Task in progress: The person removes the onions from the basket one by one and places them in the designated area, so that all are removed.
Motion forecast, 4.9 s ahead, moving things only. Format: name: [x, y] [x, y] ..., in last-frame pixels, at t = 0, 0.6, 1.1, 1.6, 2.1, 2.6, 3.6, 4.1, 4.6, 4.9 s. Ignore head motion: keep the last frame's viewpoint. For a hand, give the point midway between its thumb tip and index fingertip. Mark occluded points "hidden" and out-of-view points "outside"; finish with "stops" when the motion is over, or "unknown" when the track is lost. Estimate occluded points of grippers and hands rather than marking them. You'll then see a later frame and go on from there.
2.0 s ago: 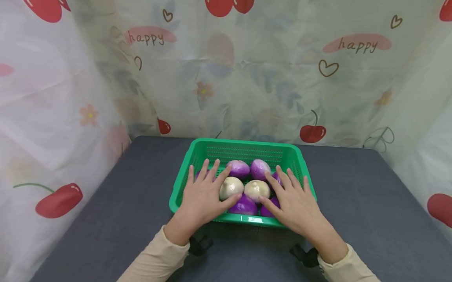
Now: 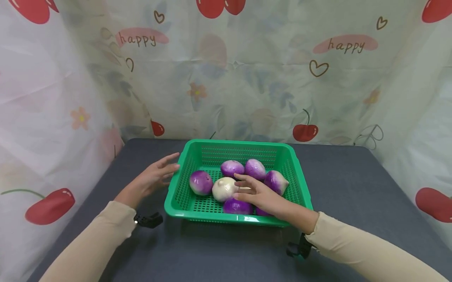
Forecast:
purple onion: [237, 206] [235, 206] [236, 205] [236, 205] [237, 203] [259, 178] [325, 151] [320, 158] [316, 162] [315, 162]
right hand: [234, 183] [232, 195] [231, 200] [231, 201] [232, 198] [256, 174] [320, 148] [317, 155] [313, 160] [312, 160]

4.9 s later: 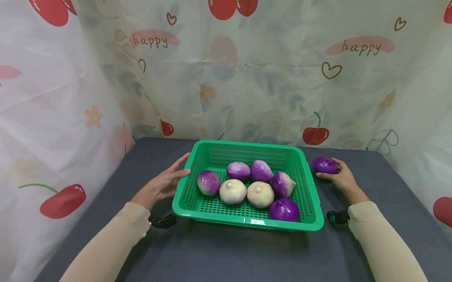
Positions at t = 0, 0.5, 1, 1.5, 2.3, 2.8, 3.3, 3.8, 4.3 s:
white and purple onion: [260, 194] [260, 194] [260, 194] [260, 194] [260, 194] [260, 194] [257, 198] [251, 206] [251, 197]

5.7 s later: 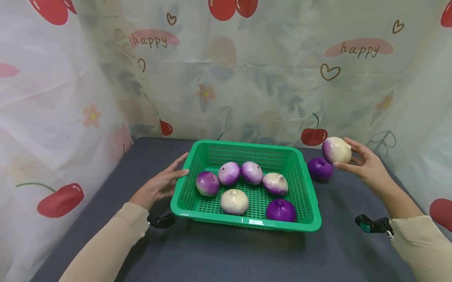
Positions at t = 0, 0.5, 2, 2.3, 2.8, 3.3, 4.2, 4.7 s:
white and purple onion: [337, 151] [344, 152] [346, 173] stops
right hand: [335, 149] [341, 149] [343, 169] [343, 169] [343, 168] [343, 168] [303, 137] [239, 181]

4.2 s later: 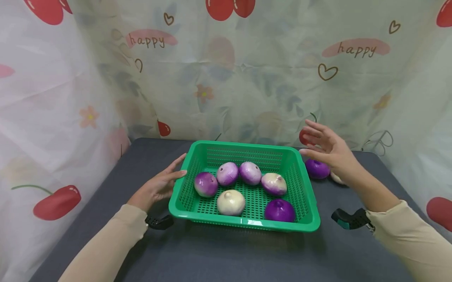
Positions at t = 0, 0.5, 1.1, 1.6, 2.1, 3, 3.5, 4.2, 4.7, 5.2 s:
white and purple onion: [231, 203] [231, 203] [231, 203] [231, 203] [231, 203] [286, 140] [353, 130] [383, 169] [372, 177] [369, 176]
right hand: [301, 137] [238, 181] [230, 194] [231, 197] [232, 199] [286, 140] [350, 129] [380, 167] [372, 175] [369, 175]

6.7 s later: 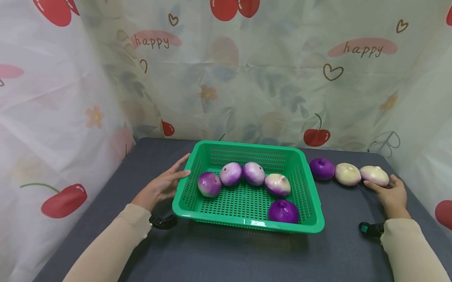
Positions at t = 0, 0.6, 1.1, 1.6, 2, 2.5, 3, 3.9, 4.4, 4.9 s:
deep purple onion: [283, 212] [283, 212] [283, 212] [283, 212] [281, 212] [266, 210] [263, 210] [280, 185] [332, 160] [340, 177]
right hand: [377, 176] [378, 153] [329, 143] [275, 183] [266, 197] [262, 205] [259, 206] [278, 180] [329, 157] [336, 172]

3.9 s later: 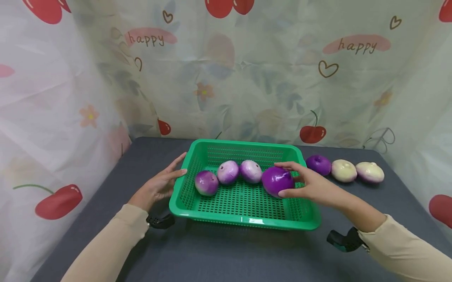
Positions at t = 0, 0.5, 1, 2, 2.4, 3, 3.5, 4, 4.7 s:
deep purple onion: [278, 182] [329, 155] [337, 173] [325, 184] stops
right hand: [276, 176] [326, 153] [333, 168] [321, 179] [321, 180] [322, 180] [321, 179] [324, 177] [306, 134]

